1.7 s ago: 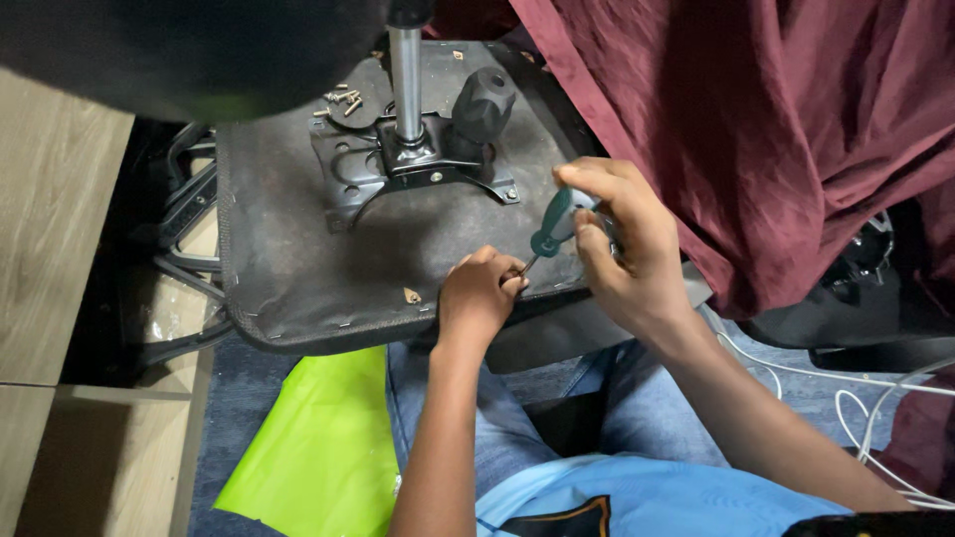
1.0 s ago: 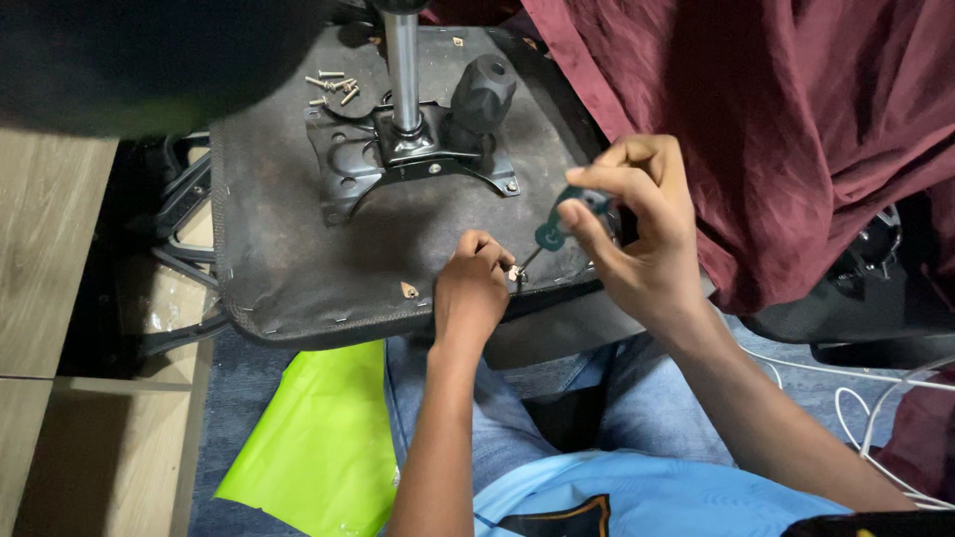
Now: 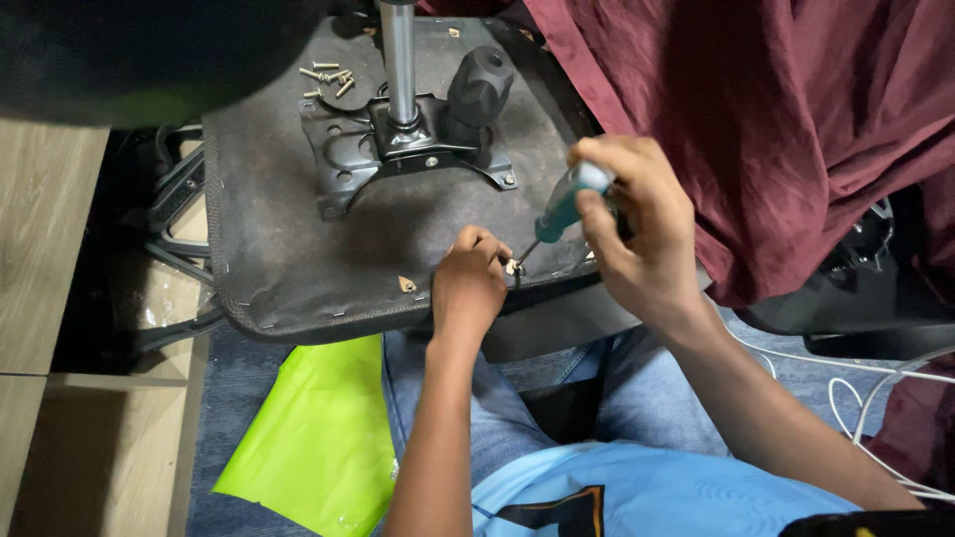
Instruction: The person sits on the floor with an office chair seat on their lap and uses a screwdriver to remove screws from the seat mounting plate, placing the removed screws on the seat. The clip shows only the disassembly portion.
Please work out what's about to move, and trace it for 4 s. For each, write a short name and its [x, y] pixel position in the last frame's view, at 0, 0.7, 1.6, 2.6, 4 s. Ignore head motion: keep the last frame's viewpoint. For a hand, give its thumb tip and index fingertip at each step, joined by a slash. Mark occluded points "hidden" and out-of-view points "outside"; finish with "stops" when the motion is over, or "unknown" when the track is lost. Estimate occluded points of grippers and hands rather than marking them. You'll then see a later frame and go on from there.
teal and grey screwdriver: [557, 219] [553, 221] [596, 218] [578, 219] [579, 224]
left hand: [493, 256]/[505, 256] [495, 258]/[504, 254] [594, 233]/[582, 171] [564, 238]/[571, 190] [597, 236]/[555, 169]
right hand: [580, 193]/[578, 147] [577, 207]/[574, 162] [578, 226]/[574, 166] [612, 232]/[597, 168] [580, 241]/[578, 191]

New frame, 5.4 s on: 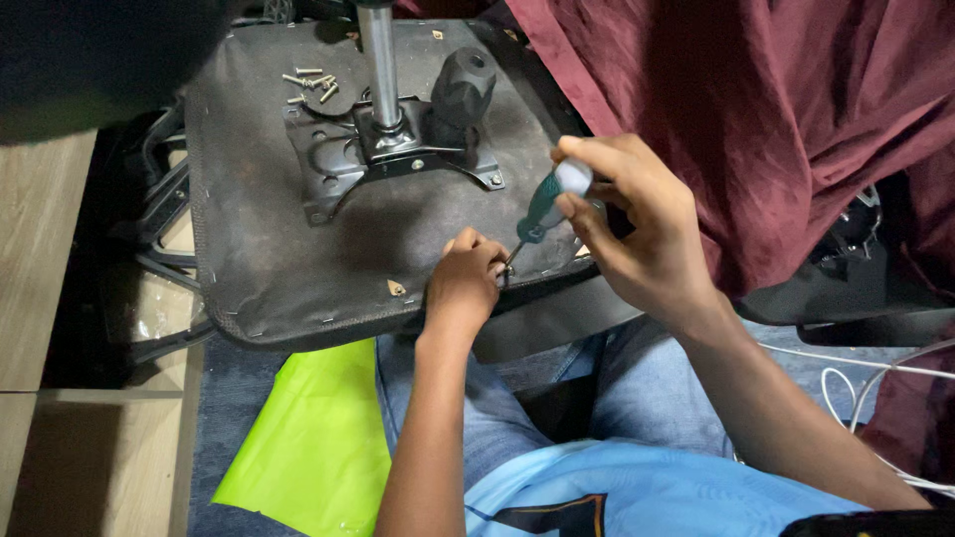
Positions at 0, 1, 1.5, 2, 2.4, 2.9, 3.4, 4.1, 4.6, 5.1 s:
left hand: [499, 267]/[505, 257] [519, 252]/[523, 208] [553, 240]/[540, 170] [550, 233]/[539, 166] [558, 232]/[542, 178] [541, 243]/[536, 177] [546, 246]/[530, 189] [547, 225]/[509, 184] [545, 217]/[512, 178] [544, 231]/[527, 179]
right hand: [560, 209]/[564, 150] [557, 199]/[557, 165] [568, 210]/[568, 168] [565, 221]/[565, 174] [576, 223]/[556, 178] [539, 231]/[551, 202] [537, 223]/[545, 166] [532, 234]/[541, 180] [516, 245]/[523, 190] [544, 217]/[571, 123]

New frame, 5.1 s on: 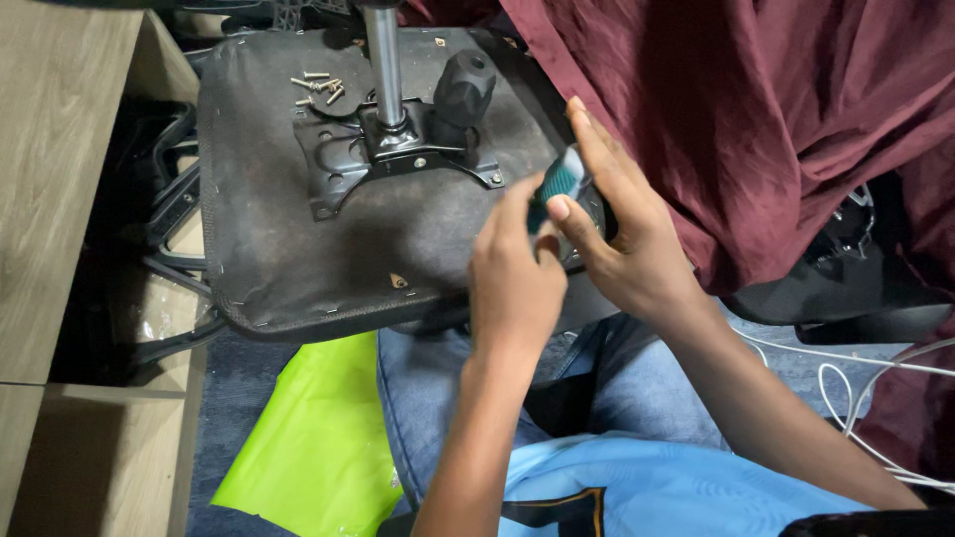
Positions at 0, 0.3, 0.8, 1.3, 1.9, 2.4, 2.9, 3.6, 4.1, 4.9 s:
teal and grey screwdriver: [546, 201] [554, 205] [552, 197] [566, 201] [590, 204] [552, 228] [634, 204] [625, 249] stops
left hand: [551, 229]/[534, 178] [576, 211]/[539, 162] [559, 214]/[547, 159] [582, 211]/[552, 167] [592, 230]/[574, 170] [571, 232]/[554, 199] [506, 255]/[510, 240] [516, 270]/[516, 264] [514, 280]/[515, 253] [523, 278]/[508, 253]
right hand: [552, 214]/[579, 122] [563, 196]/[562, 150] [564, 200]/[594, 108] [577, 202]/[582, 141] [578, 213]/[593, 160] [566, 233]/[570, 194] [724, 138]/[724, 104] [635, 160]/[610, 157] [635, 162]/[609, 160] [628, 161]/[602, 160]

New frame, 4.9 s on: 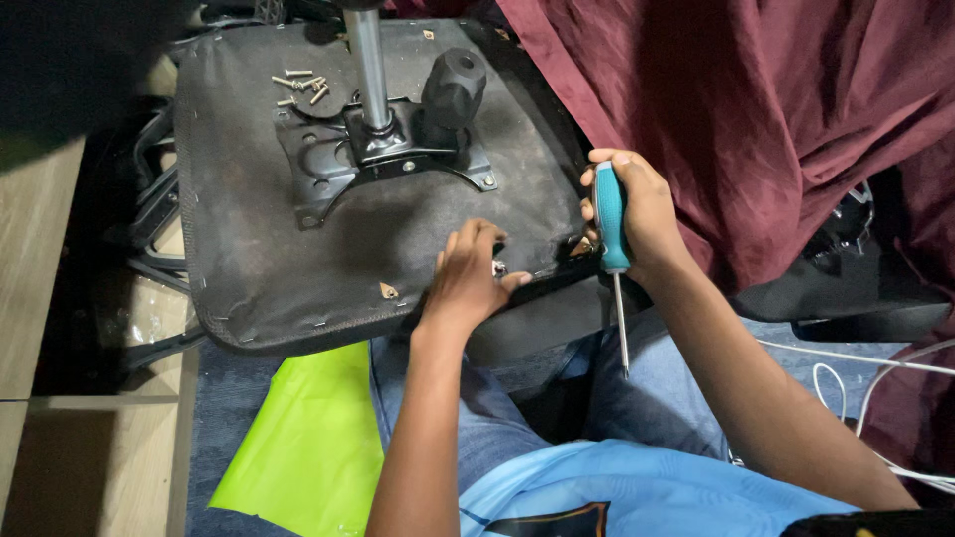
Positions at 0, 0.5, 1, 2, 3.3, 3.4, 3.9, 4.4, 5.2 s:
teal and grey screwdriver: [613, 249] [612, 249] [614, 249] [615, 249] [608, 223] [613, 196] [572, 204] [548, 195] [530, 208]
left hand: [515, 277]/[500, 251] [506, 272]/[508, 257] [505, 276]/[506, 254] [505, 268]/[505, 258] stops
right hand: [621, 157]/[594, 156] [619, 157]/[593, 158] [619, 155]/[593, 157] [619, 157]/[593, 158] [643, 123]/[616, 119] [676, 97]/[650, 88] [584, 166]/[593, 139] [552, 189]/[599, 115] [533, 201]/[552, 131]

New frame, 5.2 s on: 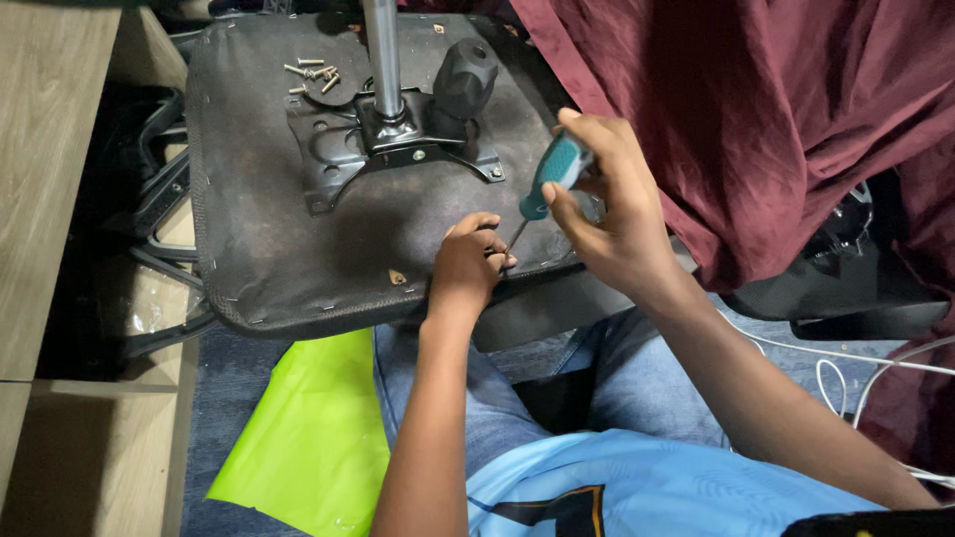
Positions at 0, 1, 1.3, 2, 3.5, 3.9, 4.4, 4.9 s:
teal and grey screwdriver: [540, 198] [536, 215] [536, 220] [552, 192] [577, 195] [571, 206] [576, 195] [547, 199]
left hand: [506, 258]/[505, 254] [512, 271]/[503, 262] [490, 259]/[508, 222] [578, 230]/[539, 146] [605, 250]/[556, 164] [581, 227]/[563, 158] [569, 193]/[560, 183] [549, 212]/[534, 173]
right hand: [543, 192]/[565, 121] [531, 197]/[544, 149] [543, 207]/[555, 156] [557, 194]/[551, 133] [580, 172]/[592, 102] [571, 181]/[584, 97] [560, 197]/[560, 129] [551, 208]/[556, 153]

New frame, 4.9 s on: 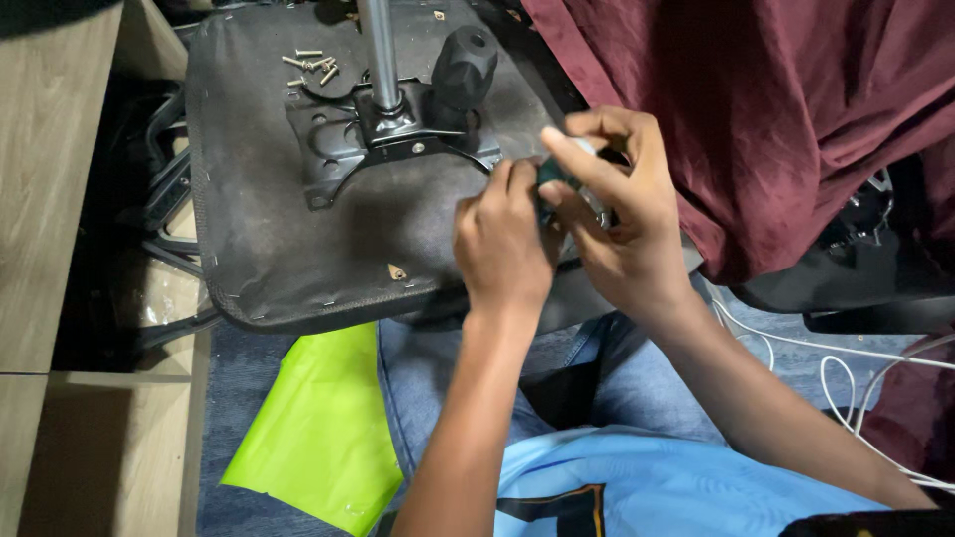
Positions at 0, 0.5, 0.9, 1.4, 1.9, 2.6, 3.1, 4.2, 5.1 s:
teal and grey screwdriver: [546, 191] [542, 203] [539, 213] [544, 215] [601, 189] [626, 195] [622, 202] [622, 214] [620, 213]
left hand: [549, 205]/[534, 164] [553, 208]/[527, 180] [551, 226]/[524, 185] [562, 223]/[529, 198] [506, 247]/[515, 228] [524, 257]/[504, 245] [539, 252]/[503, 243] [523, 259]/[508, 249] [530, 262]/[505, 246]
right hand: [550, 200]/[554, 143] [540, 200]/[551, 146] [540, 201]/[544, 155] [555, 193]/[569, 163] [648, 153]/[693, 103] [685, 143]/[708, 112] [678, 147]/[692, 119] [673, 151]/[684, 126] [669, 153]/[680, 125]

